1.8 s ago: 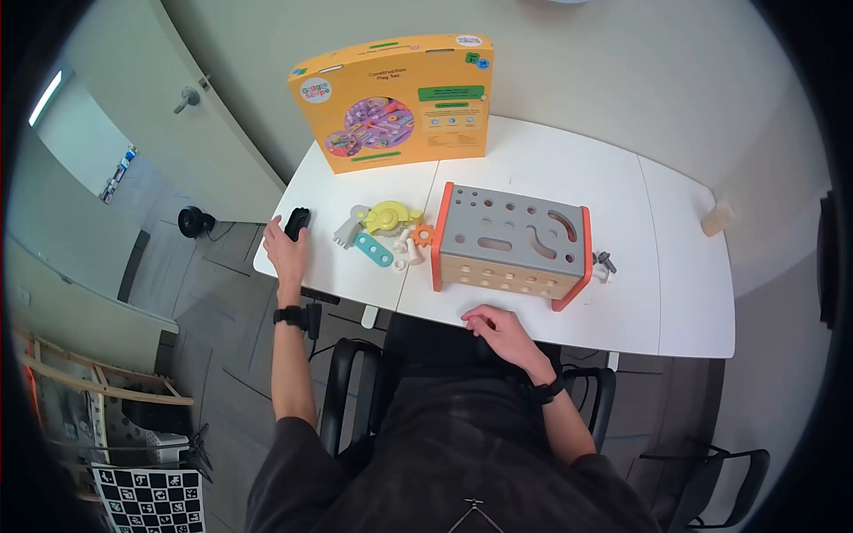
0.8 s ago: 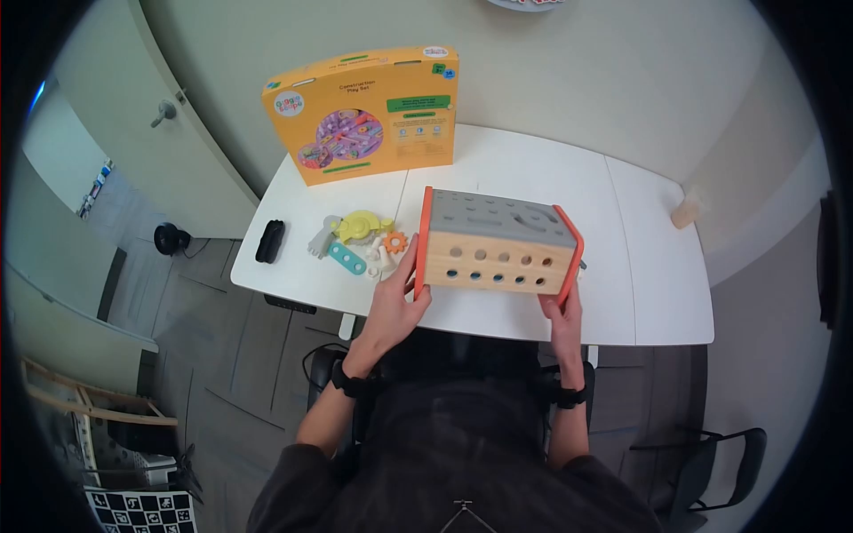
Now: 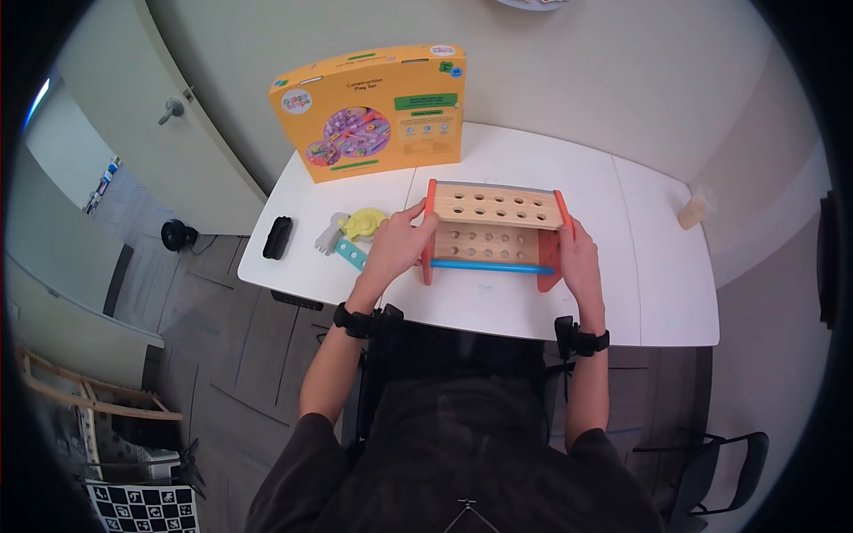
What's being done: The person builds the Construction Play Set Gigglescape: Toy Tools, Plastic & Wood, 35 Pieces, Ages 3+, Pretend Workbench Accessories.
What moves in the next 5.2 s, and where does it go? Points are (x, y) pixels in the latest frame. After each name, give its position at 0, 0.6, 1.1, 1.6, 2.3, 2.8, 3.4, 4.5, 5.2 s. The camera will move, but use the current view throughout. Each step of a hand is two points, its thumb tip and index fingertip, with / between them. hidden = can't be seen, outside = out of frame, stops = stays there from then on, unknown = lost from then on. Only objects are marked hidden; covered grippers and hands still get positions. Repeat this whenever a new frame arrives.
white toy bolt: hidden hidden hidden hidden (419, 292) (426, 299) (437, 286) (459, 292) (398, 253)
white toy nut: hidden hidden hidden hidden (434, 313) (450, 318) (458, 305) (478, 292) (457, 268)
left hand: (434, 215)/(427, 203) (374, 237)/(370, 230) (381, 257)/(374, 248) (384, 274)/(381, 264) (429, 307)/(420, 305) (429, 309)/(423, 308) (446, 311)/(445, 296) (461, 298)/(452, 292) (398, 258)/(395, 263)
right hand: (567, 224)/(562, 217) (580, 245)/(586, 221) (506, 304)/(503, 287) (486, 317)/(481, 304) (429, 329)/(433, 304) (450, 322)/(445, 308) (452, 308)/(447, 295) (477, 295)/(478, 285) (449, 284)/(452, 267)

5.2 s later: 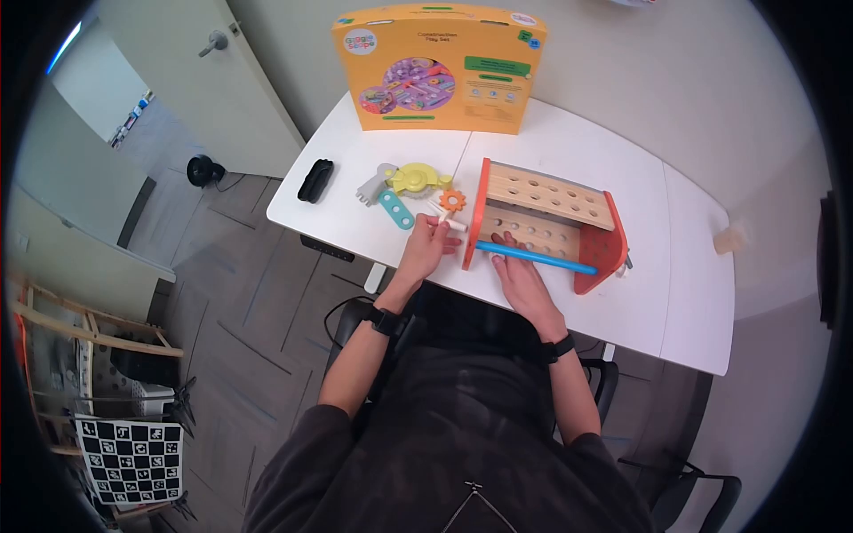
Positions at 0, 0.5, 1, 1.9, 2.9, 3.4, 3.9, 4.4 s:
white toy bolt: (444, 216) (453, 201) (454, 201) (454, 201) (457, 206) (462, 208) (461, 201) (464, 208)
white toy nut: (506, 243) (494, 224) (488, 211) (484, 211) hidden hidden (483, 211) (486, 210)
left hand: (445, 221)/(441, 225) (454, 203)/(444, 210) (456, 202)/(445, 209) (456, 208)/(446, 206) (453, 213)/(443, 206) (455, 202)/(454, 211) stops
right hand: (495, 257)/(498, 240) (494, 228)/(496, 220) (491, 215)/(494, 206) (488, 214)/(490, 205) (491, 222)/(490, 205) (486, 217)/(486, 210) (486, 218)/(487, 215) (485, 215)/(486, 205)

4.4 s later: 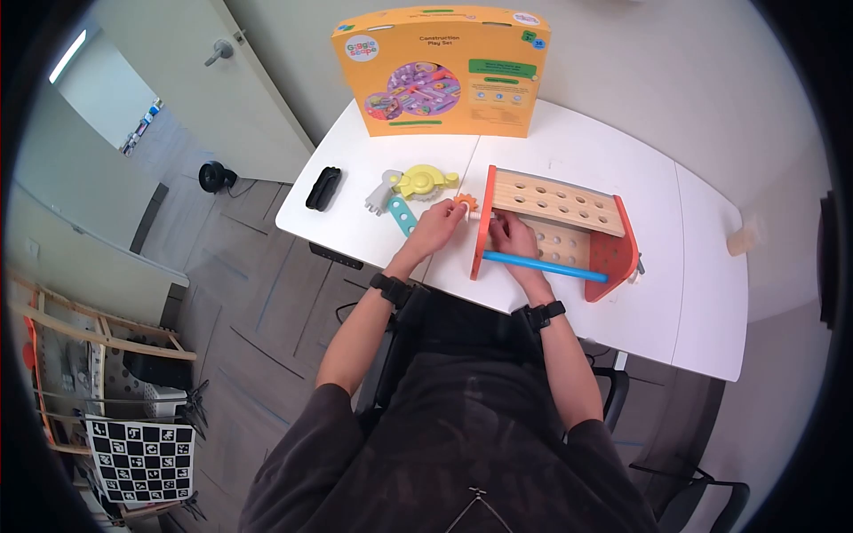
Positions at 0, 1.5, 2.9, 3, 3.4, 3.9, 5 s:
left hand: (464, 205)/(460, 218) (465, 207)/(466, 211) (468, 209)/(467, 212) (468, 209)/(474, 217) (471, 208)/(473, 217) (467, 210)/(474, 211) (472, 208)/(473, 203)

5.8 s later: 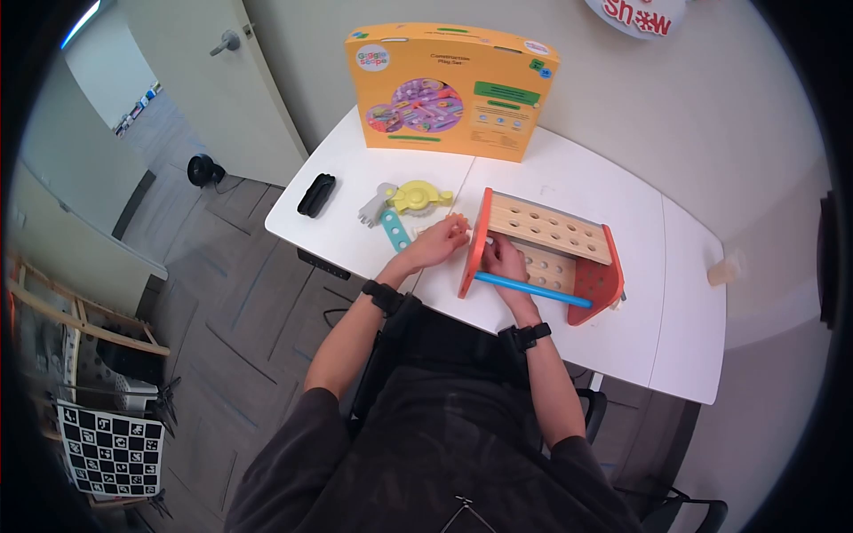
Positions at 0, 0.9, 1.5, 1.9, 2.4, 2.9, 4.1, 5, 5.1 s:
white toy bolt: (469, 233) (470, 234) (474, 230) (478, 227) (484, 221) hidden (478, 195) stops
orange toy gear: (457, 219) (457, 219) (457, 219) (457, 219) (457, 219) (457, 219) hidden (434, 238) (433, 244)
left hand: (465, 232)/(468, 227) (464, 243)/(464, 230) (494, 217)/(481, 206) (485, 239)/(476, 203) (481, 298)/(473, 245) (445, 276)/(454, 239) (446, 269)/(458, 238) (450, 262)/(445, 230) (450, 271)/(444, 234)
right hand: (484, 243)/(485, 233) (483, 246)/(484, 232) (475, 300)/(479, 267) (629, 299)/(643, 276) (598, 321)/(598, 304) (584, 298)/(585, 287) (564, 326)/(570, 311) (519, 303)/(520, 282) (500, 312)/(492, 296)

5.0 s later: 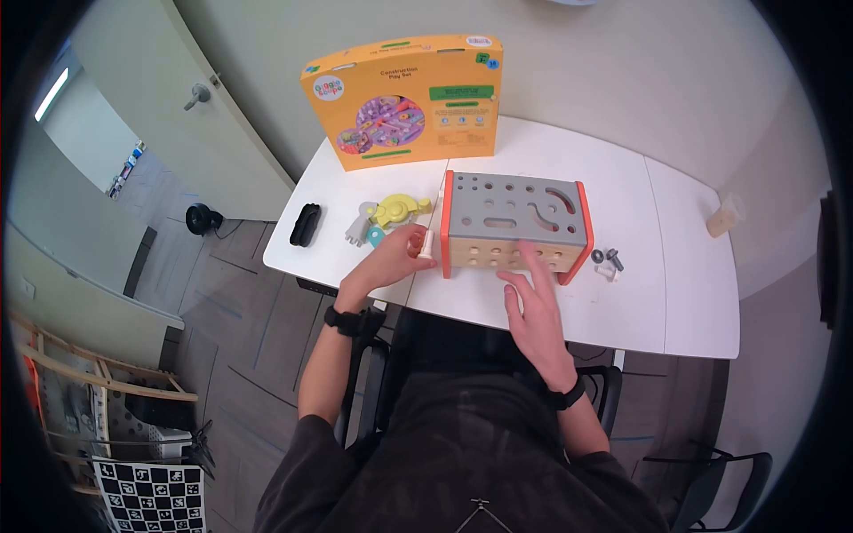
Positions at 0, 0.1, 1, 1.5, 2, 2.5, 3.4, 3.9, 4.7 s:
white toy bolt: (426, 245) (424, 251) (478, 292) (487, 286) (479, 302) (495, 279) (496, 264) (497, 259) (496, 255)
orange toy gear: (416, 245) (414, 251) (489, 280) (491, 280) (486, 282) (495, 279) (496, 261) (497, 254) (496, 250)
left hand: (435, 265)/(426, 236) (433, 274)/(424, 240) (479, 309)/(479, 279) (485, 292)/(470, 283) (491, 286)/(469, 273) (489, 293)/(482, 271) (495, 275)/(491, 222) (495, 267)/(486, 227) (493, 261)/(484, 224)
right hand: (502, 292)/(500, 272) (485, 304)/(476, 290) (516, 276)/(489, 273) (504, 286)/(490, 271) (473, 317)/(486, 269) (488, 295)/(493, 267) (501, 273)/(502, 254) (503, 265)/(500, 248) (501, 262)/(502, 243)

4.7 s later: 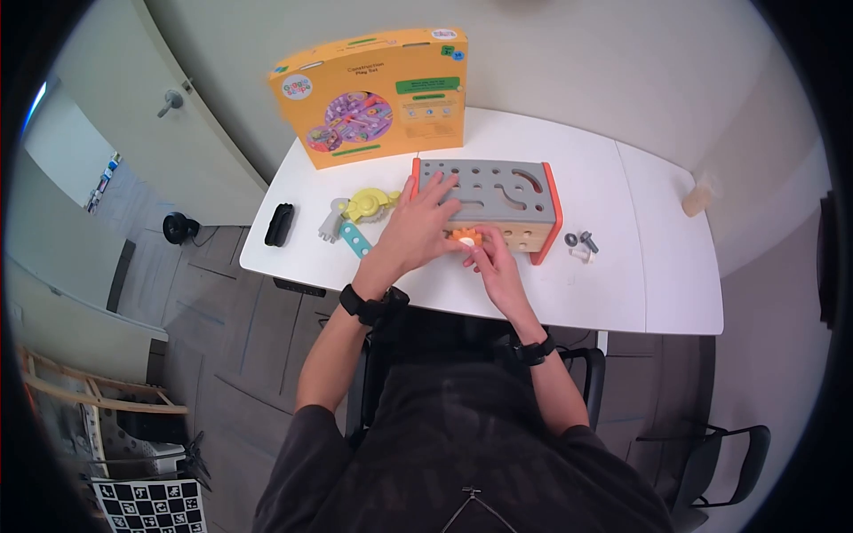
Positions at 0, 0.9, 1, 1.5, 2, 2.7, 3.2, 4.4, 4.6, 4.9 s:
wooden toy toolbox with red ends: (485, 208) (483, 205) (484, 200) (475, 247) (488, 262) stops
white toy nut: hidden hidden hidden (456, 180) (471, 220) (473, 218) (473, 218) hidden hidden hidden
white toy bolt: (467, 241) (464, 243) (466, 236) (521, 220) (514, 255) stops
orange toy gear: (467, 236) (462, 233) (467, 229) (533, 221) hidden hidden hidden hidden hidden hidden
gray toy bolt: (589, 241) (589, 241) (589, 241) (589, 241) (589, 241) hidden hidden (584, 227) (579, 206) (566, 216)
gray toy nut: (572, 240) (572, 240) (572, 240) (572, 240) (572, 240) (572, 240) (563, 217) (583, 231) (575, 210) (554, 212)
left hand: (465, 248)/(454, 211) (461, 238)/(456, 207) (450, 210)/(449, 185) (448, 258)/(448, 223) (449, 276)/(450, 251) (445, 246)/(432, 223) (444, 233)/(441, 212) (549, 216)/(551, 214) (553, 221)/(556, 204) (549, 227)/(548, 206)
right hand: (473, 248)/(473, 229) (494, 248)/(477, 218) (495, 249)/(486, 210) (516, 258)/(526, 233) (523, 272)/(513, 278) (576, 239)/(586, 232) (566, 222)/(573, 217) (582, 218)/(582, 227) (588, 202)/(577, 209) (577, 211)/(561, 216)

